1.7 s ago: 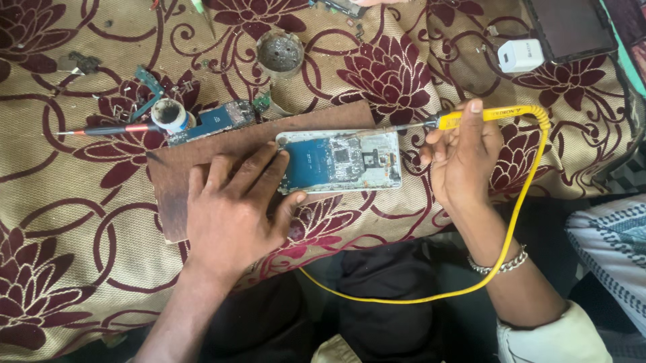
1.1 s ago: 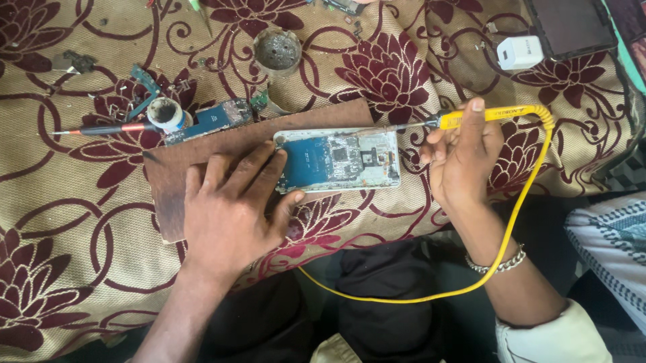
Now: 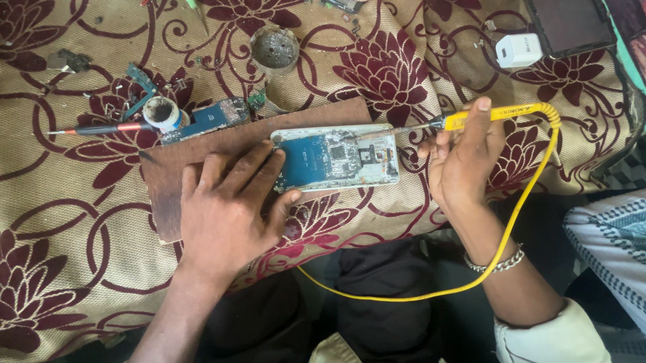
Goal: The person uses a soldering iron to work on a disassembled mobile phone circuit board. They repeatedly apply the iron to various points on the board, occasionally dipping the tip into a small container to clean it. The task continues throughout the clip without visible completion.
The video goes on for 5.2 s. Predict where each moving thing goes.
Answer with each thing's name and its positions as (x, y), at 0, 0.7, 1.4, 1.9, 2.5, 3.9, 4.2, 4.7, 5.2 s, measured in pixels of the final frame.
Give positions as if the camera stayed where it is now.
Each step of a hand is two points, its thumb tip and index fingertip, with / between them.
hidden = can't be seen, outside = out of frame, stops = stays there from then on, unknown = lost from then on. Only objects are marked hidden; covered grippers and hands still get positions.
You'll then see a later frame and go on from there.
yellow soldering iron: (459, 121) (456, 117) (453, 115) (453, 113) (454, 114) (438, 121) (429, 145) (434, 121) (441, 154)
opened white phone with blue circuit board: (335, 158) (335, 156) (336, 153) (337, 156) (336, 154) (343, 205) stops
small round metal container: (275, 49) (275, 49) (275, 49) (275, 49) (275, 49) (300, 79) (303, 80) (313, 83) (313, 79)
left hand: (295, 194)/(276, 155) (290, 193)/(277, 156) (288, 194)/(279, 155) (289, 195)/(281, 158) (290, 194)/(277, 157) (296, 113)/(298, 9) (296, 119)/(317, 29) (306, 117)/(309, 24) (312, 121)/(287, 16)
right hand: (492, 101)/(468, 110) (486, 101)/(461, 108) (481, 101)/(459, 107) (483, 101)/(458, 102) (488, 97)/(462, 103) (431, 122)/(442, 104) (421, 141)/(425, 126) (432, 124)/(428, 108) (425, 154)/(443, 129)

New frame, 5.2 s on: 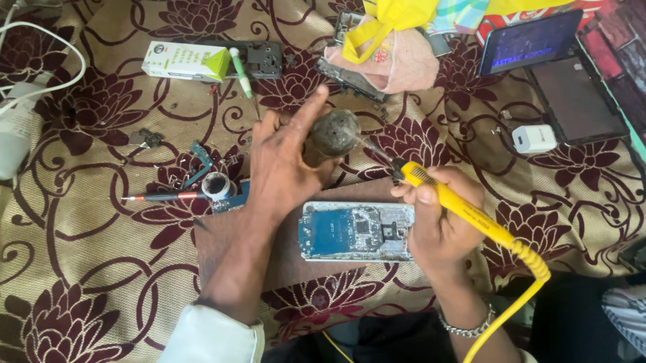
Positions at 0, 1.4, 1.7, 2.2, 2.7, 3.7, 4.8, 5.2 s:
yellow soldering iron: (436, 190) (445, 203) (436, 207) (438, 201) (423, 203) (433, 178) (402, 195) (378, 203)
left hand: (333, 164)/(321, 90) (332, 161)/(321, 86) (335, 162)/(326, 88) (338, 161)/(328, 90) (330, 150)/(340, 99) (340, 163)/(316, 77) (342, 164)/(320, 80) (345, 160)/(336, 92)
right hand: (424, 190)/(437, 171) (437, 199)/(449, 184) (429, 207)/(441, 191) (431, 201)/(447, 187) (417, 195)/(430, 183) (430, 179)/(435, 167) (386, 195)/(409, 181) (363, 201)/(385, 188)

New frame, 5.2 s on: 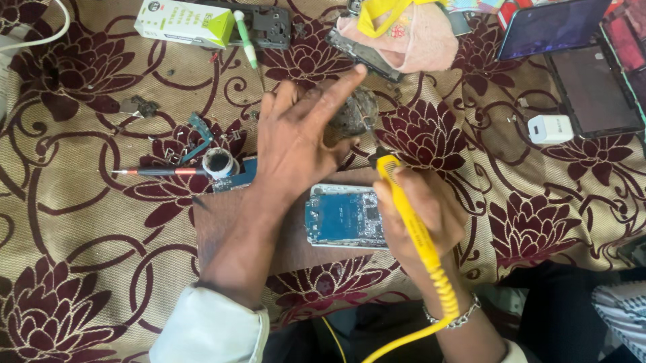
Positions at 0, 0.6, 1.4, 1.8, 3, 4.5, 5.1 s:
yellow soldering iron: (398, 189) (442, 175) (446, 170) (453, 164) (482, 155) (437, 169) (527, 180)
small round metal container: (352, 111) (352, 110) (354, 118) (354, 121) (350, 118) (345, 124) (332, 119)
left hand: (358, 144)/(359, 68) (348, 146)/(349, 58) (346, 149)/(353, 59) (344, 154)/(357, 64) (343, 150)/(345, 54) (324, 147)/(365, 75) (311, 151)/(333, 60)
right hand: (380, 187)/(408, 173) (433, 166)/(451, 155) (441, 165)/(453, 158) (455, 157)/(464, 151) (499, 148)/(481, 146) (434, 159)/(436, 158) (574, 174)/(530, 177)

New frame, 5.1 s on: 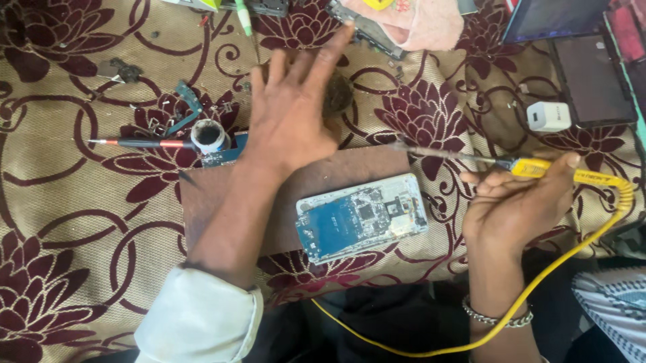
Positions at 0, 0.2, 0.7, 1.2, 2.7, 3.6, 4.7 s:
yellow soldering iron: (533, 168) (521, 181) (488, 164) (498, 190) stops
opened white phone with blue circuit board: (360, 218) (360, 218) (362, 200) (361, 184) stops
left hand: (310, 127)/(341, 25) (312, 98)/(340, 40) (337, 262)/(340, 185) (338, 232)/(338, 200) stops
right hand: (582, 165)/(536, 165) (561, 171)/(524, 163) (517, 145)/(485, 156) (535, 182)/(497, 182) (536, 170)/(505, 173) (533, 168)/(502, 172) (530, 179)/(499, 182)

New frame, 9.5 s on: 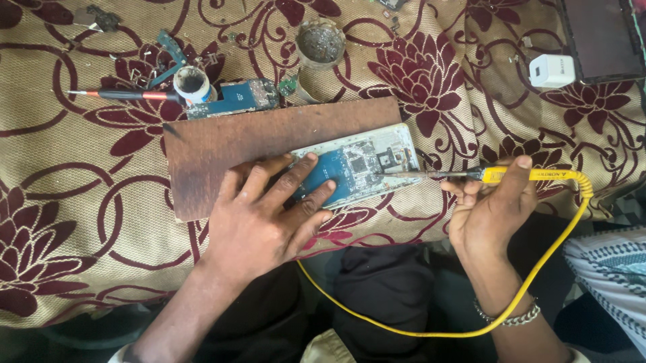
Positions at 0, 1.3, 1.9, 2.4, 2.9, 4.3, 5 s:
yellow soldering iron: (499, 175) (483, 161) (487, 161) (509, 174) (505, 173) (500, 172) (500, 171)
right hand: (534, 161)/(502, 166) (515, 156)/(482, 156) (521, 157)/(485, 157) (550, 161)/(512, 165) (547, 158)/(505, 173) (529, 153)/(501, 165) (525, 153)/(503, 162)

